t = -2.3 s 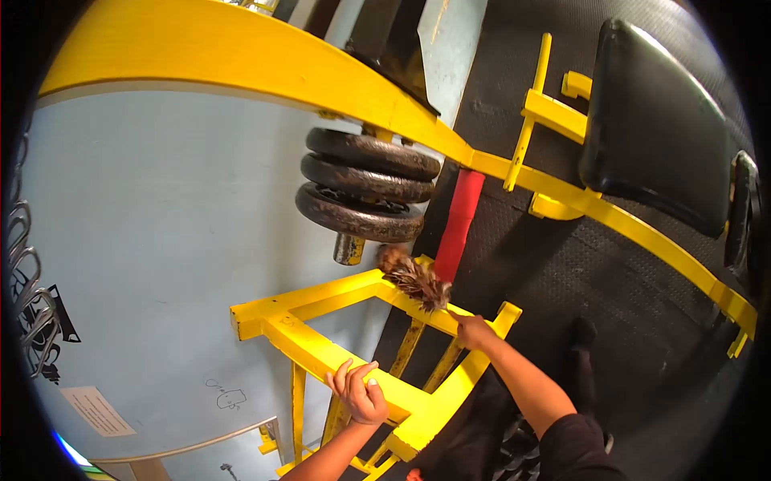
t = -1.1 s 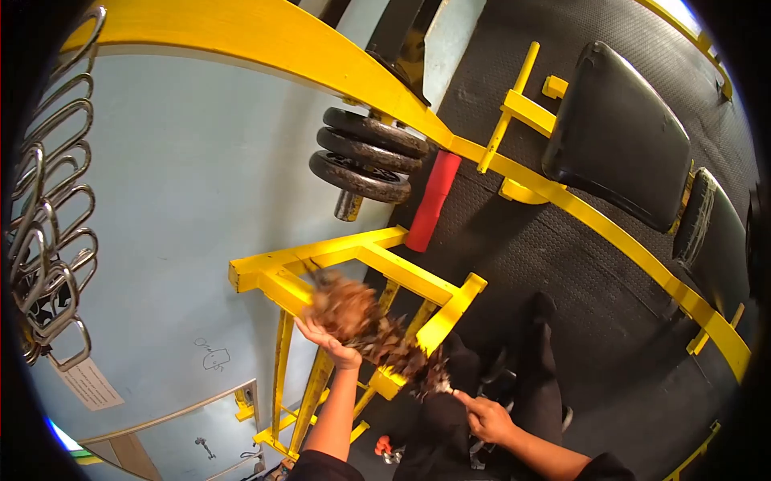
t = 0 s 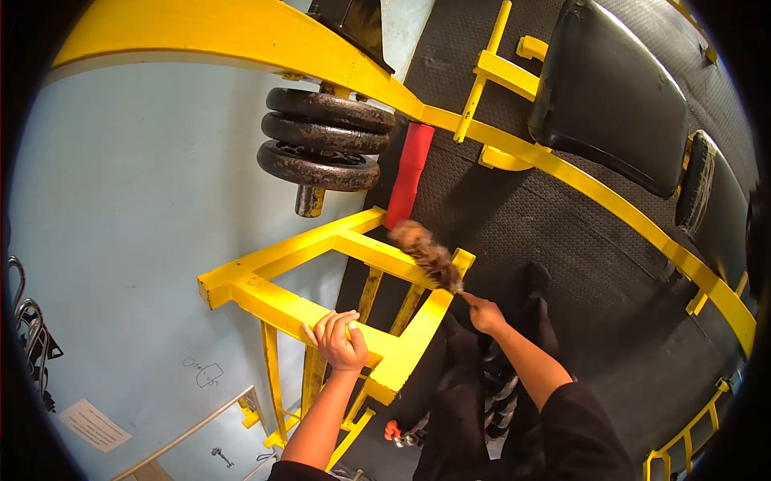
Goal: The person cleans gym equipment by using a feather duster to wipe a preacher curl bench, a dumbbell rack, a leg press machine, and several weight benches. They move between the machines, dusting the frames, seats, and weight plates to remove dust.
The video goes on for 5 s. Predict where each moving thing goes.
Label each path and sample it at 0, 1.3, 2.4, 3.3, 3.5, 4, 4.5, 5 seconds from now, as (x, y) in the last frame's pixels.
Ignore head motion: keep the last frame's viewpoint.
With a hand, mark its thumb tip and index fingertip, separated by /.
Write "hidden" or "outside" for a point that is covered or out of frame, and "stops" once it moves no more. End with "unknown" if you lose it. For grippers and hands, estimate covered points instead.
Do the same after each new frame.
brown feather duster: (430, 257) (409, 258) (421, 243) (544, 329) (510, 337) (391, 430) outside outside
left hand: (352, 325)/(356, 319) (352, 325)/(354, 320) (354, 323)/(350, 311) (354, 329)/(352, 325) (365, 342)/(358, 329) (392, 423)/(381, 407) unknown
right hand: (477, 306)/(471, 291) (446, 223)/(440, 222) (462, 248)/(461, 247) (547, 390)/(550, 379) (528, 410)/(533, 394) outside/(485, 478) unknown

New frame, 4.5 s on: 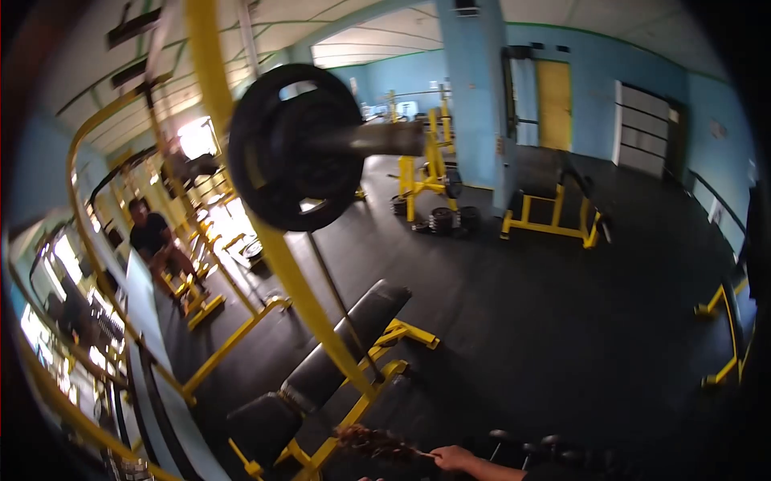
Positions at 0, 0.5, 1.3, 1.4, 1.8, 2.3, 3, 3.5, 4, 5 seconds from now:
brown feather duster: (424, 450) (517, 347) (538, 212) (534, 211) (516, 190) (514, 173) (487, 160) (473, 145) (469, 149) (450, 157)

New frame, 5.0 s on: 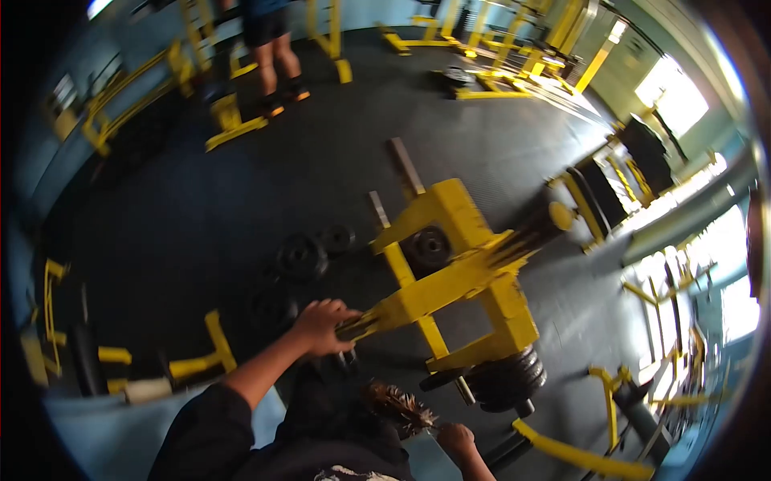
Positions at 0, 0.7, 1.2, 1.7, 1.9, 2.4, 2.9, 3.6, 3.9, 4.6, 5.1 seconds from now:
brown feather duster: (401, 410) (297, 351) (300, 361) (303, 374) (303, 367) (292, 336) (285, 321) (388, 426) (495, 446) (561, 385) (529, 384)
left hand: (350, 347)/(358, 315) (297, 408)/(288, 395) (296, 397)/(282, 385) (296, 411)/(284, 401) (296, 414)/(285, 404) (299, 409)/(292, 400) (295, 414)/(290, 407) (327, 398)/(327, 391) (391, 404)/(390, 397) (558, 394)/(560, 383) (551, 395)/(551, 388)
right hand: (441, 436)/(438, 431) (357, 394)/(346, 377) (337, 391)/(335, 376) (331, 384)/(331, 374) (338, 384)/(333, 373) (328, 352)/(322, 341) (310, 330)/(310, 326) outside/(406, 471) (436, 477)/(444, 474) (483, 456)/(492, 446) (464, 447)/(471, 435)

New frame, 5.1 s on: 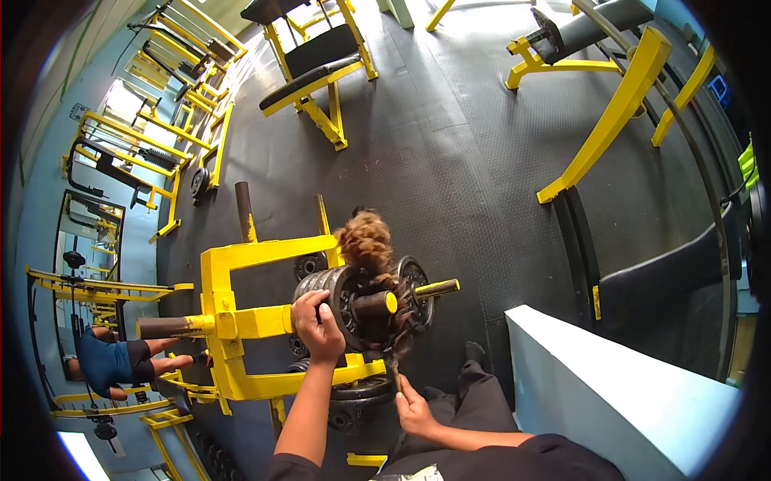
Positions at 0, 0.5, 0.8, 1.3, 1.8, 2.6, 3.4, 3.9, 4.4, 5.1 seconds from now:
brown feather duster: (376, 274) (420, 279) (414, 274) (437, 322) (428, 313) (468, 186) (561, 167) hidden hidden (324, 16)
left hand: (324, 307)/(326, 296) (361, 327)/(358, 318) (359, 327)/(358, 316) (359, 329)/(356, 318) (356, 325)/(352, 322) (339, 298)/(331, 310) (478, 150)/(471, 154) unknown
right hand: (403, 387)/(404, 367) (422, 353)/(426, 339) (411, 340)/(415, 329) (437, 374)/(439, 363) (433, 361)/(437, 358) (510, 272)/(513, 265) (583, 212)/(584, 221) unknown

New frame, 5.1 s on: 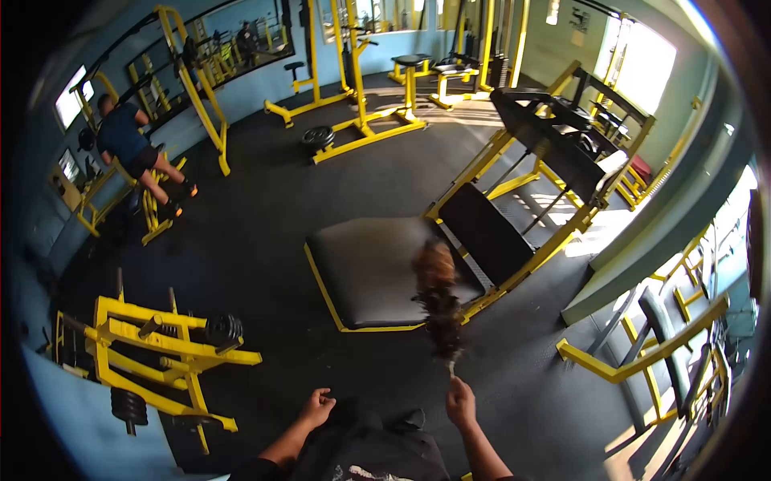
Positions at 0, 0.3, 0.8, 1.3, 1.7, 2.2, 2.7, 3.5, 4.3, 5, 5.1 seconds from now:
brown feather duster: (440, 301) (359, 288) (368, 274) (326, 242) (373, 310) (419, 286) (447, 261) (409, 214) (485, 301) (498, 233) (499, 238)
left hand: (335, 400)/(328, 390) (352, 364)/(338, 352) (350, 307)/(332, 300) (346, 300)/(329, 300) (323, 304)/(323, 317) (409, 293)/(400, 280) (412, 277)/(404, 267) (391, 286)/(392, 279) (390, 287)/(391, 280) (454, 272)/(449, 272) (467, 269)/(461, 271)
right hand: (451, 391)/(452, 386) (400, 355)/(403, 351) (394, 317)/(396, 323) (376, 269)/(380, 274) (430, 319)/(434, 321) (449, 318)/(451, 324) (461, 294)/(461, 302) (433, 235)/(436, 242) (493, 328)/(495, 339) (536, 244)/(530, 242) (532, 235)/(524, 235)

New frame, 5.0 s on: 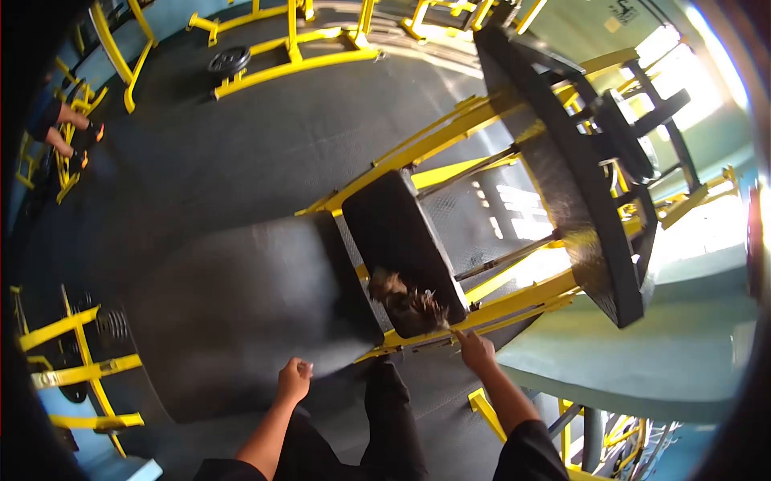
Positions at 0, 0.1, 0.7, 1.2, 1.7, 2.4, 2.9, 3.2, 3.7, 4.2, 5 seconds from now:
brown feather duster: (410, 301) (411, 301) (396, 191) (444, 241) (459, 292) (559, 231) (505, 114) (480, 85) (511, 151) (574, 227) (695, 279)
left hand: (310, 369)/(304, 365) (335, 362)/(328, 359) (374, 356)/(366, 353) (378, 358)/(370, 353) (372, 377)/(365, 370) (361, 366)/(357, 358) (373, 348)/(370, 340) (352, 362)/(347, 356) (348, 369)/(341, 361) (352, 375)/(346, 365) (392, 375)/(386, 360)
right hand: (466, 344)/(458, 333) (468, 315)/(456, 307) (443, 234)/(433, 224) (498, 286)/(490, 276) (508, 348)/(502, 335) (571, 361)/(581, 331) (553, 205)/(545, 178) (539, 167)/(530, 134) (541, 199)/(541, 191) (611, 351)/(613, 323) (635, 434)/(654, 413)

